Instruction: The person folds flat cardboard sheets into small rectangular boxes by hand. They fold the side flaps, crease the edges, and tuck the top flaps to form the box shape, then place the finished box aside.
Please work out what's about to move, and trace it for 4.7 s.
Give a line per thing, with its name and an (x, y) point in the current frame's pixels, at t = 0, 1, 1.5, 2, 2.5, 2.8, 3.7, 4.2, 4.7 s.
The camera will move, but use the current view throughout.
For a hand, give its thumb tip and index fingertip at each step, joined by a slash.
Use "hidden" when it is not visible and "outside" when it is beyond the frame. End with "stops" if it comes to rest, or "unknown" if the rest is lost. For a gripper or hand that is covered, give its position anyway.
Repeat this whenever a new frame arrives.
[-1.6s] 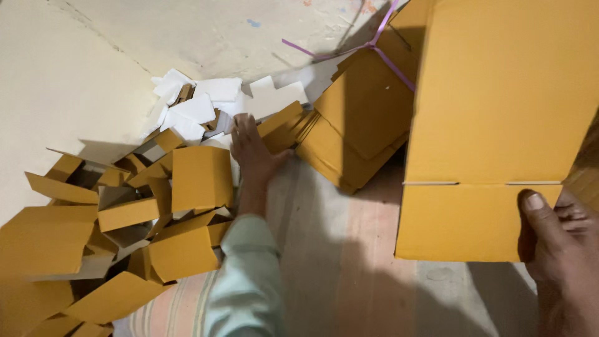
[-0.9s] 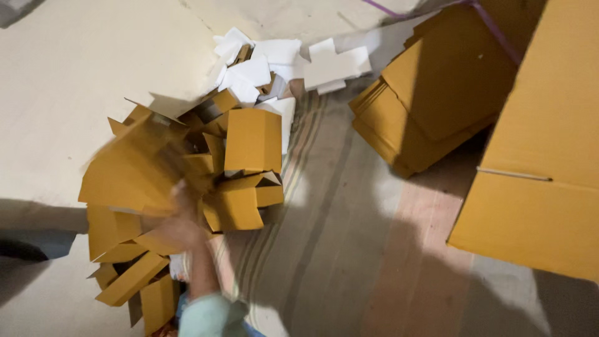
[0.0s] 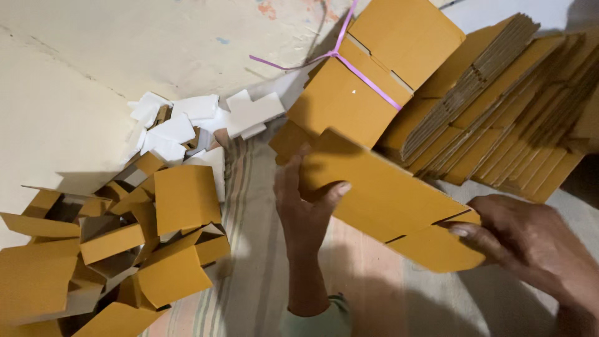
yellow-brown cardboard box blank: (388, 201) (415, 220) (405, 238) (467, 261) (461, 272) (467, 277) (464, 274) (460, 259) (460, 263)
left hand: (326, 194)/(294, 171) (347, 215)/(344, 194) (327, 201)/(365, 190) (390, 198)/(414, 184) (387, 246)/(404, 202) (405, 237)/(407, 205) (404, 244)/(419, 222) (396, 218)/(408, 208) (388, 214)/(410, 204)
right hand: (458, 227)/(470, 223) (478, 185)/(457, 180) (522, 181)/(484, 174) (570, 181)/(530, 171) (512, 231)/(501, 202) (514, 233)/(496, 219) (511, 241)/(492, 218) (504, 221)/(502, 206) (528, 286)/(500, 224)

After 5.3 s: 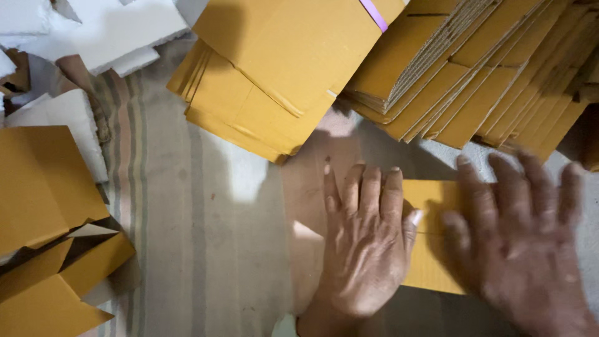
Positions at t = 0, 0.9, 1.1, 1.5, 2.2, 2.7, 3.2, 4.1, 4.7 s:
yellow-brown cardboard box blank: (432, 236) (421, 228) (423, 230) (420, 229) (418, 226) (423, 226) (421, 225) (422, 227) (434, 243)
left hand: (412, 213)/(391, 172) (388, 195)/(355, 173) (364, 184)/(354, 178) (401, 207)/(382, 164) (388, 199)/(360, 154) (407, 210)/(382, 162) (364, 208)/(355, 154) (399, 215)/(379, 164) (424, 227)/(407, 184)
right hand: (450, 214)/(465, 162) (444, 198)/(461, 155) (360, 259)/(371, 185) (416, 240)/(436, 176) (434, 225)/(453, 165) (434, 223)/(445, 166) (431, 221)/(439, 167) (441, 217)/(445, 166) (445, 217)/(445, 179)

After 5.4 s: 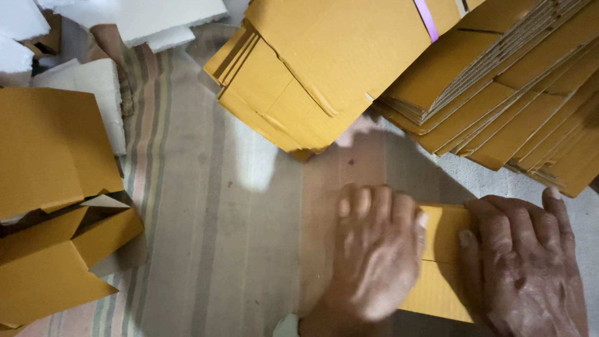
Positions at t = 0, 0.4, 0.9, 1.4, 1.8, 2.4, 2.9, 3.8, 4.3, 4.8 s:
yellow-brown cardboard box blank: (445, 262) (450, 259) (432, 248) (436, 248) (431, 255) (432, 258) (427, 254) (425, 232) stops
left hand: (428, 219)/(407, 204) (442, 242)/(435, 202) (411, 206)/(395, 204) (415, 206)/(398, 202) (429, 227)/(405, 194) (405, 212)/(381, 203) (406, 211)/(389, 205) (408, 197)/(370, 167) (407, 206)/(395, 167) (415, 197)/(385, 155)
right hand: (466, 232)/(477, 199) (451, 233)/(462, 198) (444, 217)/(450, 198) (453, 212)/(465, 197) (441, 230)/(460, 192) (464, 217)/(479, 205) (445, 226)/(476, 185) (430, 209)/(459, 166) (418, 188)/(438, 184) (426, 197)/(451, 160)

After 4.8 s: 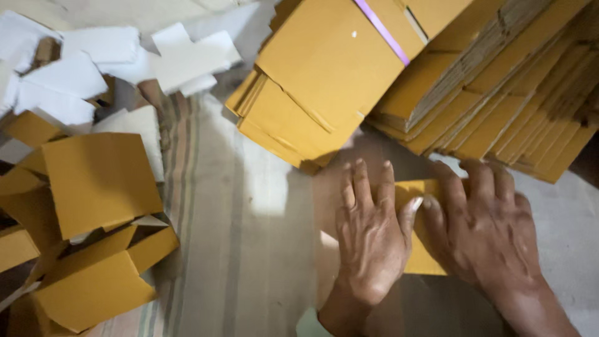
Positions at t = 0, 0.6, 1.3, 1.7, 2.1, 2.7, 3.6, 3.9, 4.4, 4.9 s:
left hand: (413, 197)/(384, 163) (409, 197)/(386, 165) (412, 197)/(388, 168) (414, 198)/(387, 168) (420, 203)/(388, 167) (407, 197)/(389, 166) (410, 197)/(389, 169) (411, 197)/(389, 170) (400, 195)/(385, 168) (428, 213)/(416, 173)
right hand: (426, 197)/(445, 163) (460, 191)/(472, 172) (455, 190)/(469, 174) (452, 192)/(470, 176) (448, 194)/(464, 174) (443, 196)/(464, 173) (441, 197)/(465, 176) (440, 198)/(466, 175) (427, 207)/(443, 162) (443, 203)/(455, 164)

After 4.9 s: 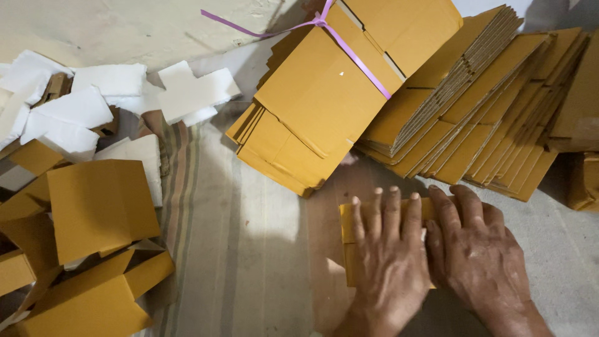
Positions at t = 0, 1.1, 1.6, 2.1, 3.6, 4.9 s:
yellow-brown cardboard box blank: (416, 243) (419, 248) (415, 247) (419, 243) (418, 230) (414, 250)
left hand: (417, 233)/(404, 195) (416, 230)/(397, 198) (392, 215)/(375, 206) (387, 219)/(386, 203) (407, 286)/(380, 194) (409, 219)/(385, 209)
right hand: (431, 223)/(439, 187) (429, 225)/(437, 193) (429, 226)/(440, 193) (402, 228)/(401, 190) (406, 268)/(441, 189) (417, 230)/(420, 197)

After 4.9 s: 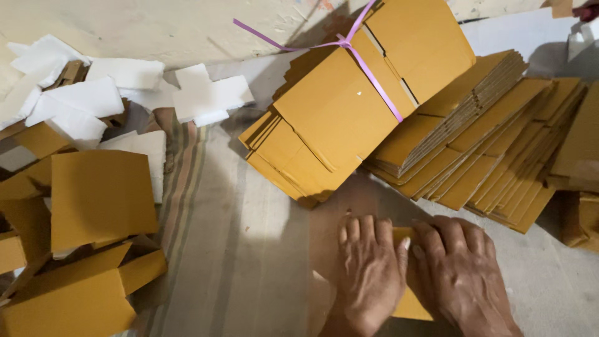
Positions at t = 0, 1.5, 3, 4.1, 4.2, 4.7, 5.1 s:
yellow-brown cardboard box blank: (412, 271) (417, 279) stops
left hand: (409, 240)/(386, 228) (405, 246)/(365, 239) (396, 242)/(383, 243) (414, 263)/(405, 226) (406, 260)/(396, 226) (414, 258)/(406, 220) (410, 257)/(383, 220)
right hand: (415, 252)/(421, 220) (434, 249)/(443, 223) (402, 279)/(404, 234) (424, 264)/(421, 227) (419, 259)/(422, 226) (420, 264)/(422, 223) (419, 261)/(425, 229)

